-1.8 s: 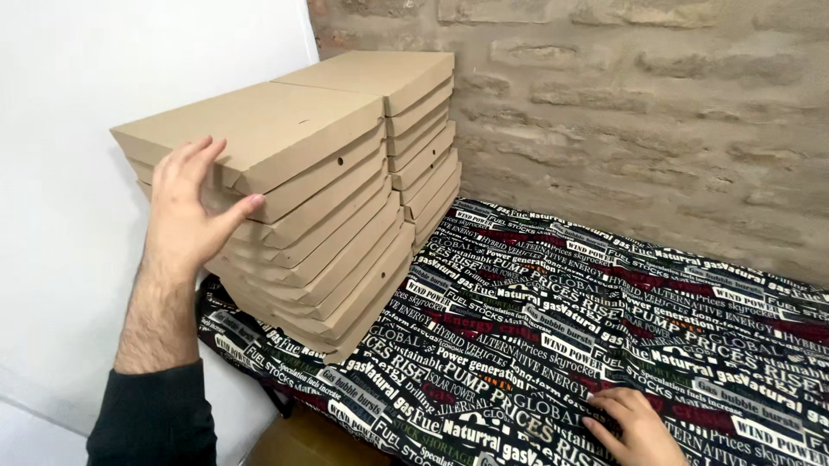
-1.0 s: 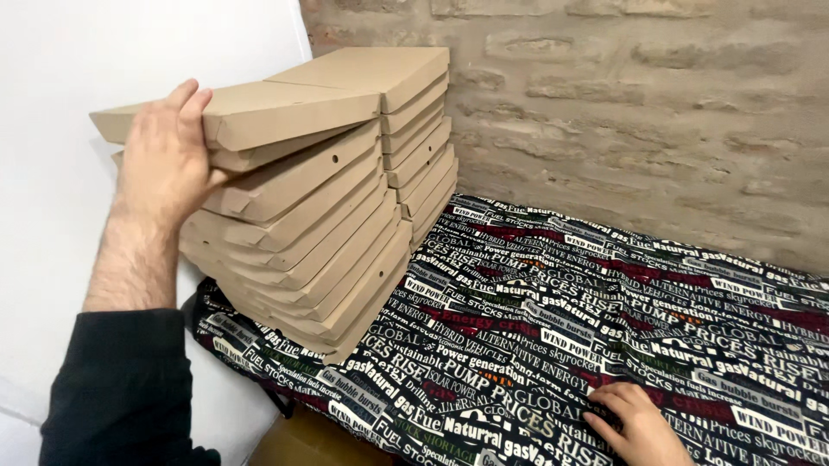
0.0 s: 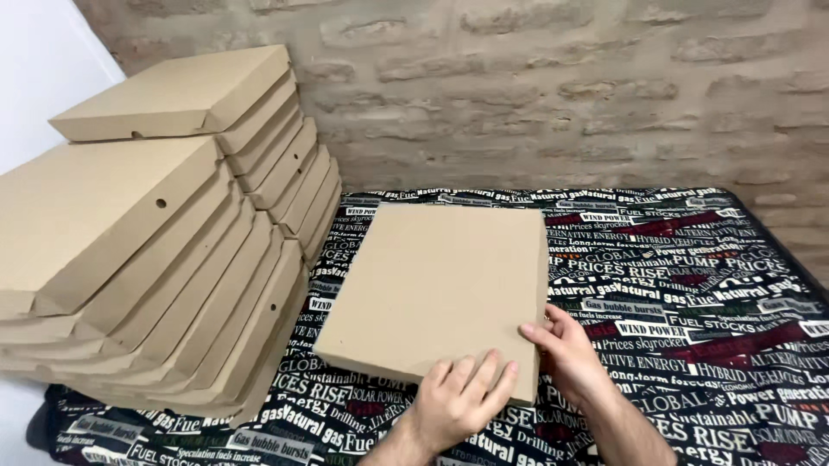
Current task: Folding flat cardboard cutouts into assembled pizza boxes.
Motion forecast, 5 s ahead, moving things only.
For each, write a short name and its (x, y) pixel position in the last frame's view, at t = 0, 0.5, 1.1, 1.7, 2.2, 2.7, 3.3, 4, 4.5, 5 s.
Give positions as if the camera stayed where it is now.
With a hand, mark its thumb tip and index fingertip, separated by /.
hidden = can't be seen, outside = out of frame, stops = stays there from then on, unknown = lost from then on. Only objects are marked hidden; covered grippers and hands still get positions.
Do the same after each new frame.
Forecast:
brown cardboard pizza box lid: (440, 287) (456, 327) (447, 295) (474, 248) (780, 206) (704, 307) stops
brown cardboard pizza box base: hidden hidden hidden (444, 363) (431, 304) (430, 304) (467, 292) (494, 276) (477, 261) (479, 299)
left hand: (501, 381)/(511, 369) (378, 329)/(355, 317) (367, 319)/(349, 301) (364, 297)/(357, 276) (451, 381)/(451, 345) (433, 386)/(457, 374) (423, 357)/(436, 349) (473, 375)/(469, 366) (411, 312)/(393, 298) (370, 299)/(398, 297)
right hand: (529, 322)/(523, 302) (533, 353)/(546, 332) (530, 315)/(545, 299) (577, 275)/(572, 249) (780, 241)/(781, 199) (597, 297)/(605, 289) (519, 305)/(524, 310) (524, 306)/(528, 300) (561, 314)/(533, 280) (562, 299)/(562, 298)

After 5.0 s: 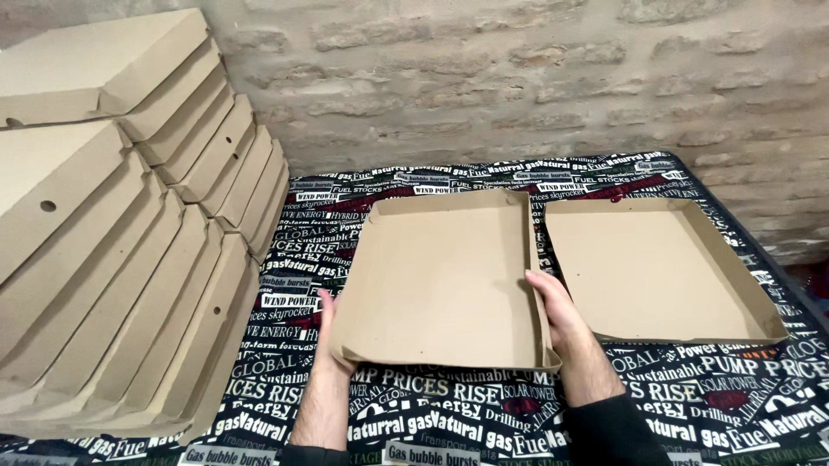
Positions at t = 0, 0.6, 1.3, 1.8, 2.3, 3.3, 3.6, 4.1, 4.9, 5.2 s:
brown cardboard pizza box base: (443, 278) (472, 238) (457, 238) (460, 273) (454, 234) (472, 230) (451, 227) (458, 282) (458, 245) (467, 243)
left hand: (329, 289)/(360, 283) (456, 349)/(444, 333) (395, 304)/(379, 286) (371, 303)/(366, 286) (391, 305)/(390, 305) (445, 341)/(444, 336) (394, 304)/(376, 289) (363, 308)/(367, 290) (464, 357)/(455, 340) (450, 352)/(450, 348)
right hand: (525, 271)/(525, 270) (502, 279)/(507, 273) (506, 282)/(504, 273) (590, 259)/(533, 255) (514, 269)/(522, 266) (501, 277)/(510, 263) (505, 284)/(509, 270) (555, 261)/(528, 256) (503, 277)/(507, 270) (507, 276)/(510, 272)

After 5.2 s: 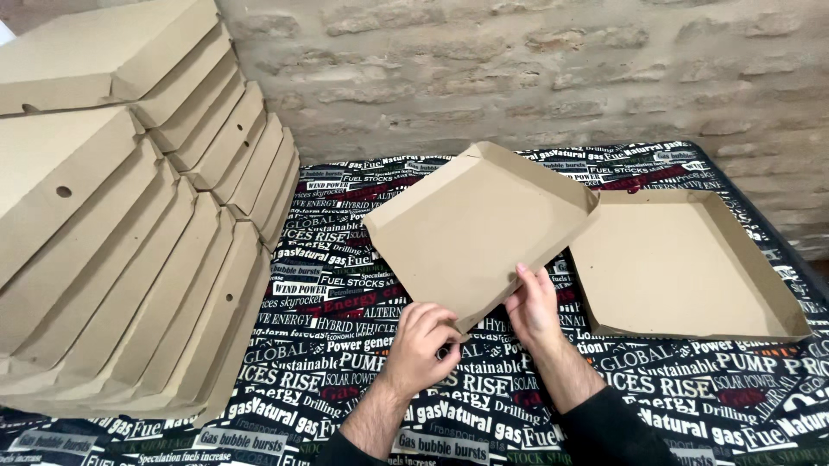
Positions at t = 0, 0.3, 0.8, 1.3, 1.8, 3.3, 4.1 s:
brown cardboard pizza box lid: (683, 264) (683, 264) (683, 264) (683, 264) (683, 264) (555, 236) (513, 208)
brown cardboard pizza box base: (477, 233) (464, 228) (411, 235) (399, 225) (392, 230) stops
left hand: (458, 342)/(457, 338) (423, 316)/(423, 314) (386, 294)/(381, 282) (382, 298)/(367, 279) (399, 304)/(390, 291) (462, 305)/(459, 275) (453, 315)/(453, 313)
right hand: (517, 267)/(520, 263) (517, 264)/(513, 256) (441, 296)/(443, 279) (417, 286)/(413, 279) (482, 325)/(483, 300) (596, 306)/(590, 290) (531, 266)/(544, 273)

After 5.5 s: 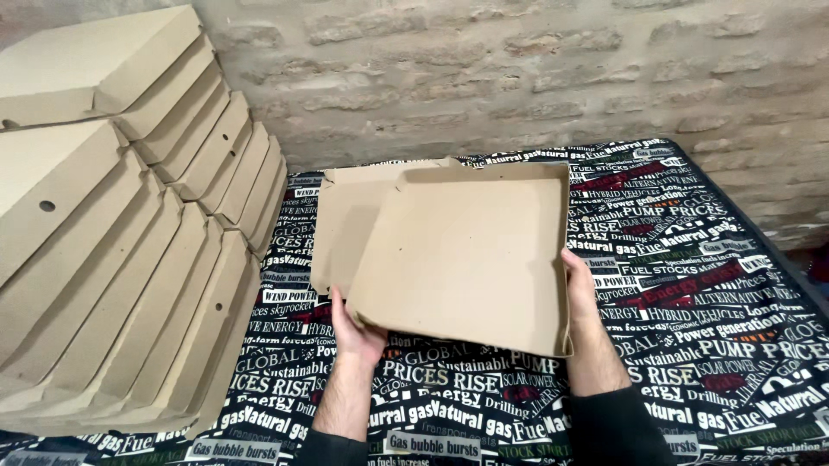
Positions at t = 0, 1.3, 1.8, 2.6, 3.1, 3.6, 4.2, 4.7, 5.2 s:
brown cardboard pizza box lid: (469, 256) (485, 219) (460, 238) (498, 219) (491, 215) (488, 219) (469, 251) (478, 220) (466, 221)
left hand: (343, 284)/(370, 282) (430, 309)/(422, 301) (374, 292)/(370, 275) (382, 292)/(388, 289) (458, 326)/(451, 320) (406, 298)/(400, 287) (372, 292)/(370, 280) (390, 293)/(403, 294) (467, 341)/(463, 327)
right hand: (561, 251)/(547, 252) (521, 266)/(526, 254) (612, 256)/(524, 209) (578, 239)/(558, 236) (522, 264)/(522, 259) (536, 264)/(533, 257) (632, 239)/(545, 211) (551, 252)/(542, 240) (503, 271)/(514, 250)

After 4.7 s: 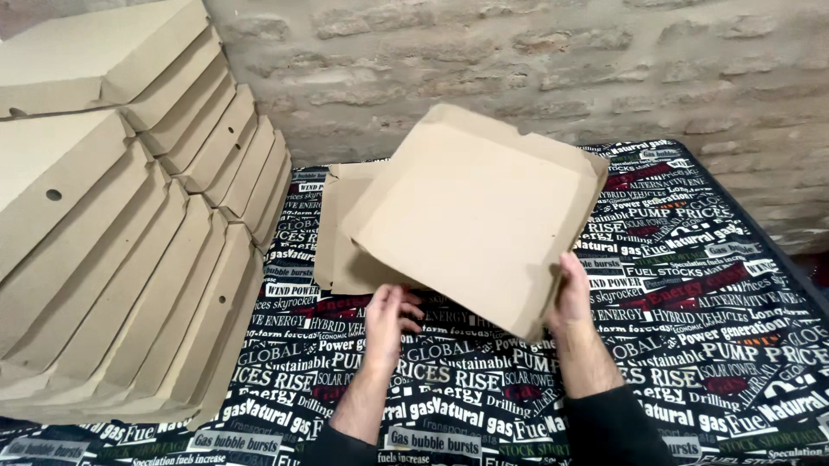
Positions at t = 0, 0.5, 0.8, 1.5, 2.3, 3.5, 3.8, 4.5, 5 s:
brown cardboard pizza box lid: (482, 217) (473, 217) (481, 214) (443, 249) (618, 183) (584, 219) (558, 231) stops
left hand: (393, 289)/(405, 290) (469, 338)/(465, 324) (458, 334)/(451, 319) (403, 288)/(392, 277) (417, 293)/(427, 294) (421, 296)/(426, 298) (422, 299)/(425, 302) (285, 347)/(281, 343) (2, 330)/outside
right hand: (555, 250)/(546, 238) (506, 268)/(518, 248) (522, 265)/(533, 242) (521, 265)/(520, 258) (661, 237)/(670, 233) (495, 278)/(497, 285) (480, 273)/(484, 283) (465, 277)/(478, 286) (461, 285)/(472, 290)

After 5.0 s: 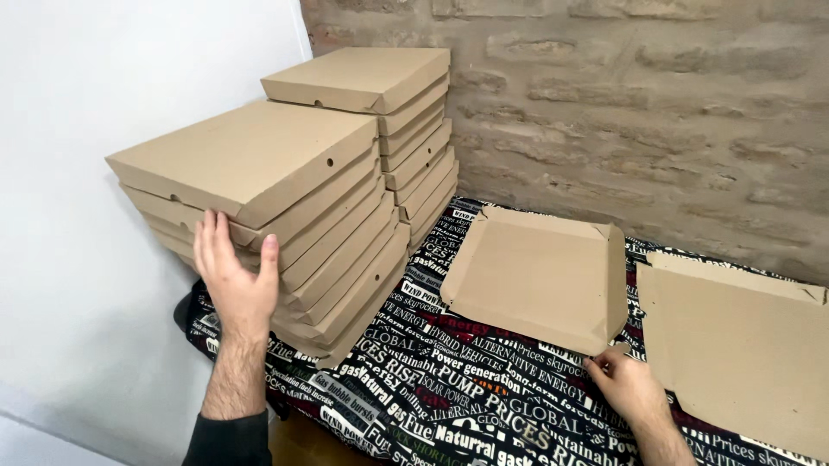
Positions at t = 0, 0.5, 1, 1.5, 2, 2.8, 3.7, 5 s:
brown cardboard pizza box lid: (253, 149) (245, 140) (414, 189) (585, 334) (574, 346) (602, 303) outside outside
brown cardboard pizza box base: hidden hidden hidden hidden hidden (554, 420) (566, 360) (641, 303)
left hand: (269, 238)/(218, 214) (204, 199)/(184, 147) (421, 308)/(425, 305) (564, 440)/(554, 353) (483, 334)/(467, 318) (489, 312)/(469, 280) (561, 460)/(582, 463) (556, 377)/(551, 361)
right hand: (584, 362)/(594, 374) (583, 362)/(591, 370) (590, 360)/(593, 358) (674, 372)/(677, 374) (664, 373)/(683, 382) (724, 349)/(738, 334) (742, 407)/(743, 378) (682, 366)/(686, 361)

